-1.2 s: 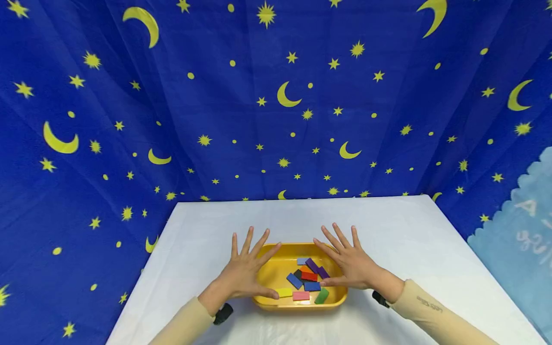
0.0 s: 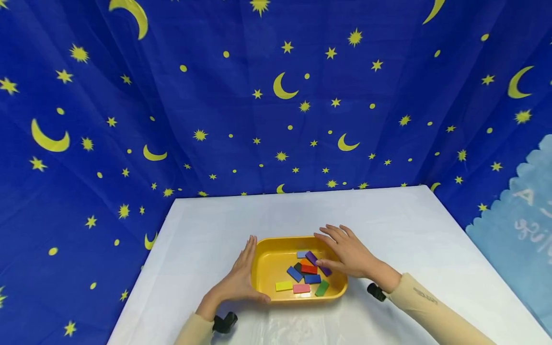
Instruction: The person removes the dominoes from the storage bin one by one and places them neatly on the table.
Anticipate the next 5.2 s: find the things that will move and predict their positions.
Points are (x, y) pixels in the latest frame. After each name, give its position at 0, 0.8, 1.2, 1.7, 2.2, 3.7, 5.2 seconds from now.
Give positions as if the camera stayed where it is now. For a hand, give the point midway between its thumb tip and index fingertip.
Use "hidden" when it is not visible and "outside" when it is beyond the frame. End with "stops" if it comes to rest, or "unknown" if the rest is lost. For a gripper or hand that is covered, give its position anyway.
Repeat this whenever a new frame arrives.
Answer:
dark purple domino: (325, 270) (325, 270) (325, 270) (326, 270) (327, 270) (319, 269) (351, 247)
right hand: (314, 249) (308, 256) (310, 261) (312, 266) (316, 266) (319, 263) (358, 252)

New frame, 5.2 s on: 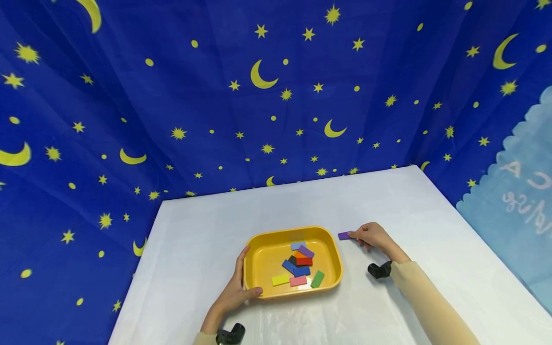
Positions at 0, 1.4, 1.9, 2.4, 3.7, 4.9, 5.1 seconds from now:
red domino: (304, 262) (304, 262) (304, 262) (304, 262) (300, 261) (292, 255) (291, 254)
right hand: (352, 238) (345, 227) (313, 232) (304, 250) (305, 260) (300, 258) (299, 257)

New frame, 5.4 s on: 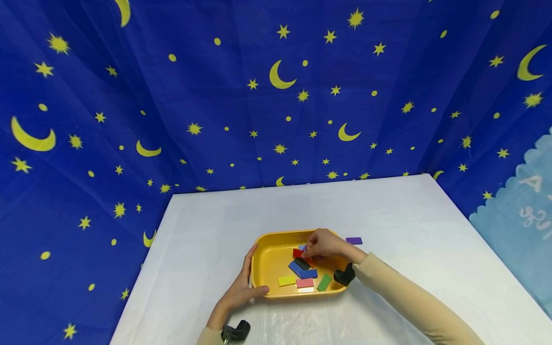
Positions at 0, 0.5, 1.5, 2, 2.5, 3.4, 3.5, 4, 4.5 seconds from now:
red domino: (298, 253) (296, 249) (316, 237) (331, 227) (354, 229) (372, 240) stops
right hand: (305, 256) (303, 253) (322, 238) (338, 230) (361, 230) (376, 240) stops

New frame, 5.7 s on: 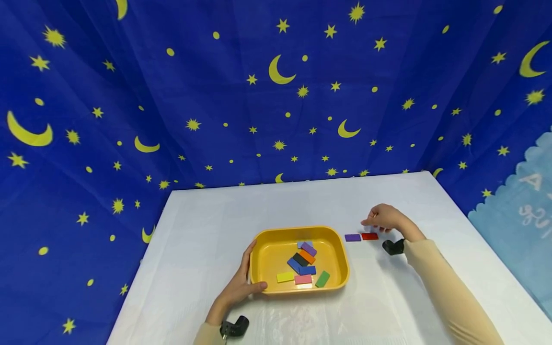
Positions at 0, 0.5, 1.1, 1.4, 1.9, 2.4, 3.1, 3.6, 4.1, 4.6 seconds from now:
blue domino: (308, 270) (308, 270) (308, 270) (306, 271) (305, 272) (305, 270) (302, 270) (302, 266) stops
right hand: (364, 226) (321, 236) (312, 263) (309, 266) (310, 269) (309, 269) (309, 271) (308, 268) (307, 262) (305, 259)

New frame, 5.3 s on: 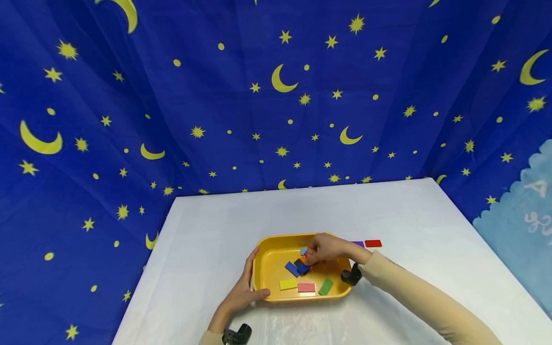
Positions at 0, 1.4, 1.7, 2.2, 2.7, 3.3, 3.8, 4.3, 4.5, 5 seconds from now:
blue domino: (304, 269) (353, 228) (374, 230) (392, 241) stops
right hand: (307, 263) (357, 228) (378, 230) (396, 240) (397, 244) stops

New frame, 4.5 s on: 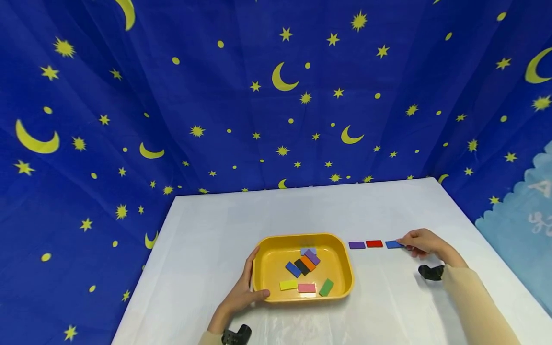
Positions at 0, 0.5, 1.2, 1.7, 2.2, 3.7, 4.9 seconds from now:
right hand: (399, 244) (400, 245) (400, 242) (352, 225) (302, 254) (286, 269) (288, 265)

